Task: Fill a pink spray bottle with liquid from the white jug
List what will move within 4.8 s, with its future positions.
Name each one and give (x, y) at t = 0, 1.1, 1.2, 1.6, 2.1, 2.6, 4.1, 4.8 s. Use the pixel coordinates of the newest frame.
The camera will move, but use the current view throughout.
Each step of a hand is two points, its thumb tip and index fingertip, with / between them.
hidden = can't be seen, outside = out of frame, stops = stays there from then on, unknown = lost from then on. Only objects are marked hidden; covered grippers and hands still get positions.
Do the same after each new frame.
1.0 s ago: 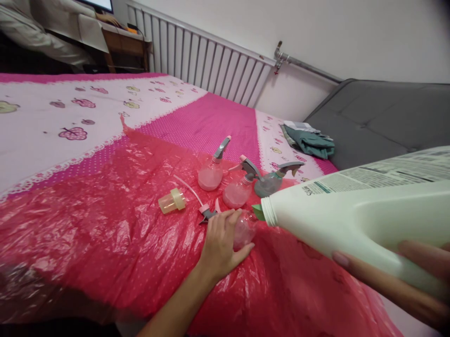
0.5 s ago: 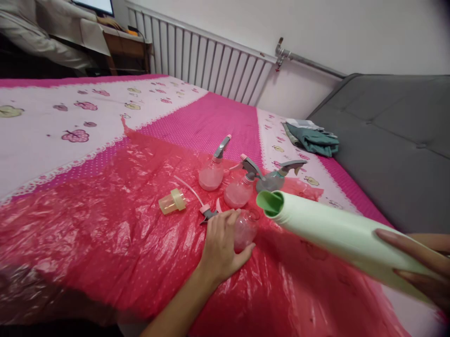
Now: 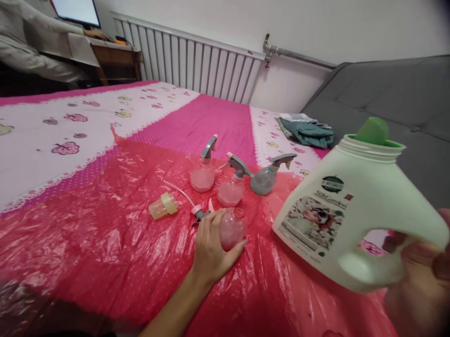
white detergent jug: (355, 213) (306, 221) (305, 221) (305, 221) (305, 221) (299, 221) (304, 231) (303, 229)
translucent yellowish jug cap: (163, 206) (163, 206) (163, 206) (163, 206) (157, 200) (341, 129) (358, 174) (340, 169)
left hand: (241, 237)/(226, 211) (219, 230)/(212, 208) (206, 222)/(205, 208) (169, 207)/(153, 191) (161, 203)/(151, 194) (362, 120)/(334, 109) (387, 190)/(423, 159) (392, 187)/(341, 163)
right hand: (387, 235)/(429, 212) (322, 243)/(328, 245) (321, 242)/(327, 245) (322, 242)/(327, 247) (321, 242)/(326, 246) (318, 244)/(324, 243) (320, 248)/(324, 239) (319, 247)/(323, 238)

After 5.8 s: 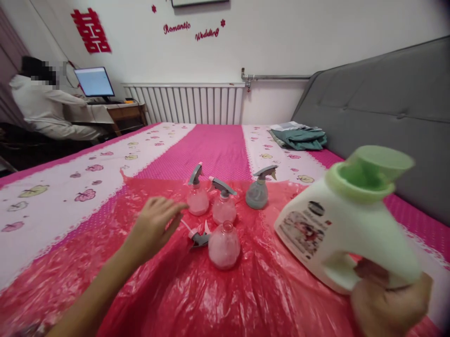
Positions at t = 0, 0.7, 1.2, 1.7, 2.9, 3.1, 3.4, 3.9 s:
white detergent jug: (345, 232) (317, 218) (304, 205) (309, 204) stops
translucent yellowish jug cap: (373, 170) (324, 165) (312, 152) (321, 152) stops
pink and grey spray head with tube: (199, 239) (199, 239) (199, 238) (200, 237) hidden hidden (188, 210) (188, 208)
left hand: (181, 216)/(189, 211) (193, 249)/(201, 242) (193, 249)/(204, 241) (195, 244)/(201, 239) unknown
right hand: (363, 256)/(380, 263) (328, 245)/(345, 247) (313, 228)/(328, 231) (306, 234)/(331, 226) (316, 246)/(351, 231) (313, 245)/(344, 229) (313, 243)/(340, 227) (317, 246)/(343, 234)

